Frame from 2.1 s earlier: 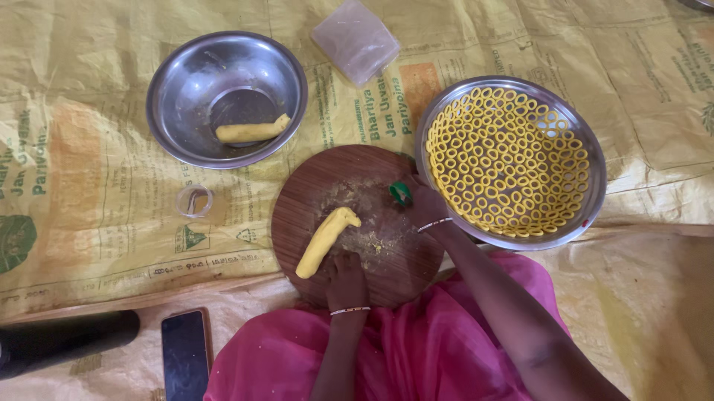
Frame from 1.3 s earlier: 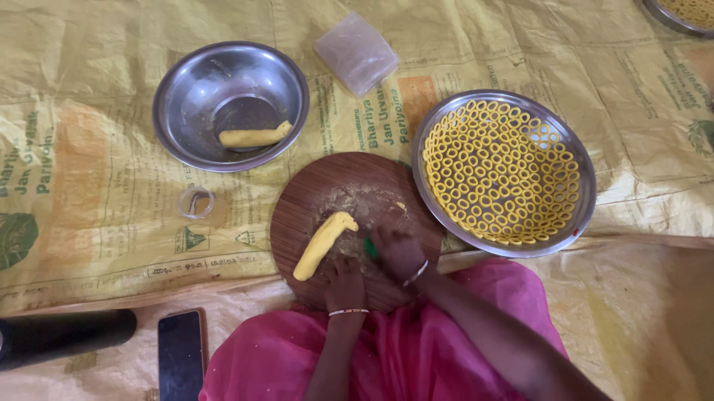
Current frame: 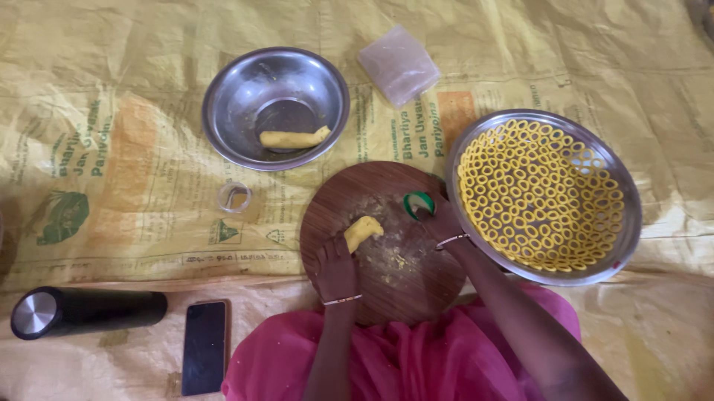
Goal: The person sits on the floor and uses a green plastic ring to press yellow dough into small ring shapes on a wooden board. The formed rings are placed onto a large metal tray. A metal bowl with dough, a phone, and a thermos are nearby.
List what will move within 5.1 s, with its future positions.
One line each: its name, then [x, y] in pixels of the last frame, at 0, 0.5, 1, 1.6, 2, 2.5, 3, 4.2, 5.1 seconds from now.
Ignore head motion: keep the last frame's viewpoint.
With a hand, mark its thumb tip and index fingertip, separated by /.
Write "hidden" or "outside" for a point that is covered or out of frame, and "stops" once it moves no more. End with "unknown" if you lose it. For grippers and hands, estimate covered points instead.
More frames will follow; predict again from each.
green plastic ring: [418, 205] [384, 207] [393, 191] [389, 204] [390, 220] [388, 230] [386, 230] [378, 233] hidden
yellow dough log: [350, 241] [333, 233] [338, 234] [338, 233] [333, 234] [328, 244] [328, 244] [309, 228] [301, 230]
left hand: [351, 254]/[338, 231] [340, 244]/[317, 234] [350, 247]/[315, 227] [350, 249]/[319, 226] [349, 252]/[333, 243] [426, 349]/[437, 315] [443, 340]/[443, 316] [351, 262]/[311, 230] [356, 264]/[333, 240]
right hand: [417, 211]/[423, 199] [397, 213]/[389, 198] [395, 209]/[389, 186] [396, 213]/[390, 197] [391, 225]/[389, 209] [396, 238]/[393, 219] [398, 235]/[393, 218] [387, 249]/[379, 226] [389, 230]/[390, 201]

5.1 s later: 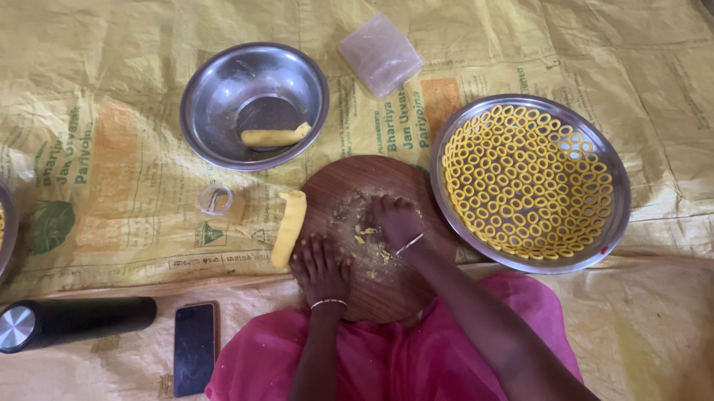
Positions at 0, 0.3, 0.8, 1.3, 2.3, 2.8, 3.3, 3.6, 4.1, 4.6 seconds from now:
green plastic ring: hidden hidden hidden [376, 216] [368, 209] [371, 196] [360, 227] [361, 196] [362, 241] [355, 200]
left hand: [348, 259]/[324, 236] [330, 254]/[314, 242] [325, 251]/[312, 250] [328, 250]/[312, 245] [327, 251]/[310, 242] [331, 253]/[311, 242] stops
right hand: [381, 224]/[380, 195] [380, 236]/[388, 201] [384, 217]/[382, 199] [376, 228]/[374, 210] [383, 220]/[371, 199] [380, 213]/[373, 188] [371, 227]/[364, 215] [377, 211]/[366, 192] [377, 237]/[361, 229] [373, 222]/[359, 192]

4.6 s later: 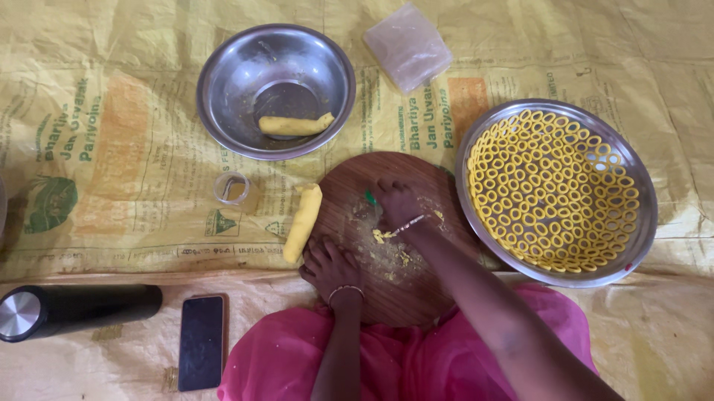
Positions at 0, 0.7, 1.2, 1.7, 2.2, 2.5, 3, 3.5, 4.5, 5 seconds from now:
green plastic ring: [370, 198] [379, 197] [363, 233] [372, 199] [363, 215] [363, 212] [366, 212] [353, 233] [374, 208] [379, 192]
right hand: [387, 223]/[375, 191] [389, 219]/[385, 194] [375, 233]/[366, 223] [384, 217]/[377, 190] [377, 217]/[365, 202] [376, 208]/[373, 193] [383, 213]/[374, 198] [367, 234]/[362, 219] [382, 212]/[386, 198] [385, 211]/[389, 191]

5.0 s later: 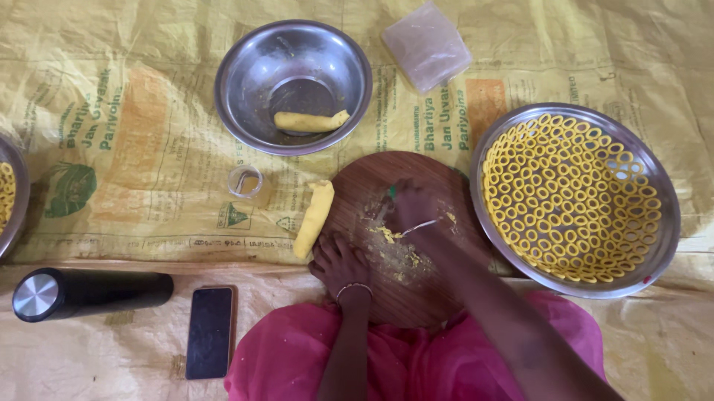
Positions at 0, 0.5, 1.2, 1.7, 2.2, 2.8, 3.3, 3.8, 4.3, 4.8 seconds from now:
green plastic ring: [392, 193] [392, 197] [387, 208] [389, 202] [391, 196] hidden hidden [369, 215] [382, 207] [372, 260]
right hand: [397, 212]/[401, 191] [396, 218]/[401, 190] [394, 219]/[391, 193] [369, 241]/[362, 224] [391, 195]/[389, 181] [390, 220]/[392, 190] [367, 244]/[362, 228] [384, 209]/[380, 195] [391, 215]/[389, 196] [383, 256]/[377, 242]

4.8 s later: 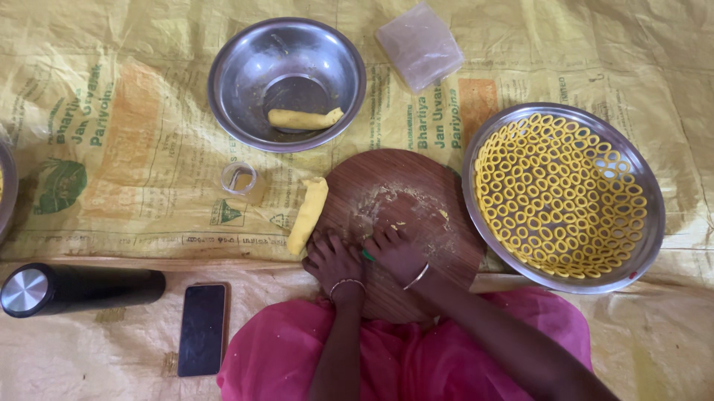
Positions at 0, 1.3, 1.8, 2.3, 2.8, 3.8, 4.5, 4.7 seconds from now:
green plastic ring: [367, 255] [354, 233] [391, 266] [393, 233] [444, 211] [437, 206] [402, 250] [442, 219]
left hand: [351, 245]/[327, 229] [350, 243]/[329, 228] [349, 245]/[328, 228] [349, 245]/[328, 230] [347, 256]/[311, 253] [365, 262]/[320, 237] [364, 258]/[321, 231] [361, 258]/[317, 232]
right hand: [378, 251]/[372, 237] [360, 233]/[353, 219] [405, 267]/[391, 251] [410, 239]/[404, 217] [449, 221]/[447, 202] [448, 211]/[447, 194] [418, 256]/[415, 238] [445, 231]/[447, 215]

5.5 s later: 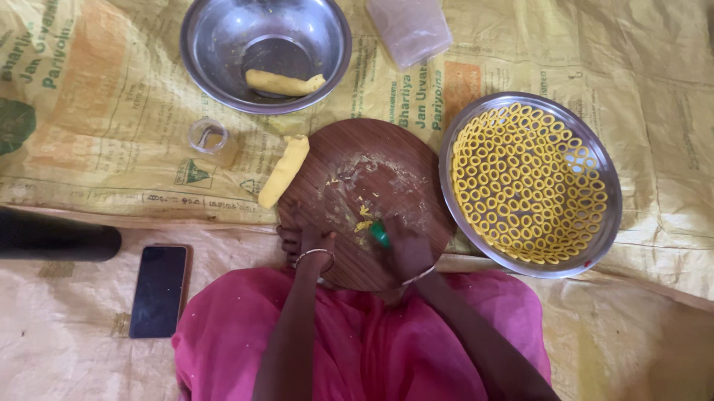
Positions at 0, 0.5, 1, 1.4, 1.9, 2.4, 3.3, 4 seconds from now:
green plastic ring: [379, 233] [374, 228] [373, 223] [379, 245] [356, 215] [380, 252] [372, 225] [378, 220]
left hand: [338, 237]/[315, 221] [338, 241]/[293, 210] [342, 243]/[297, 212] [342, 239]/[326, 233] [340, 241]/[295, 210] stops
right hand: [379, 249]/[377, 232] [385, 227]/[380, 213] [388, 224]/[375, 209] [390, 251]/[380, 234] [370, 223]/[355, 199] [389, 250]/[383, 240] [380, 226]/[372, 211] [390, 219]/[385, 206]

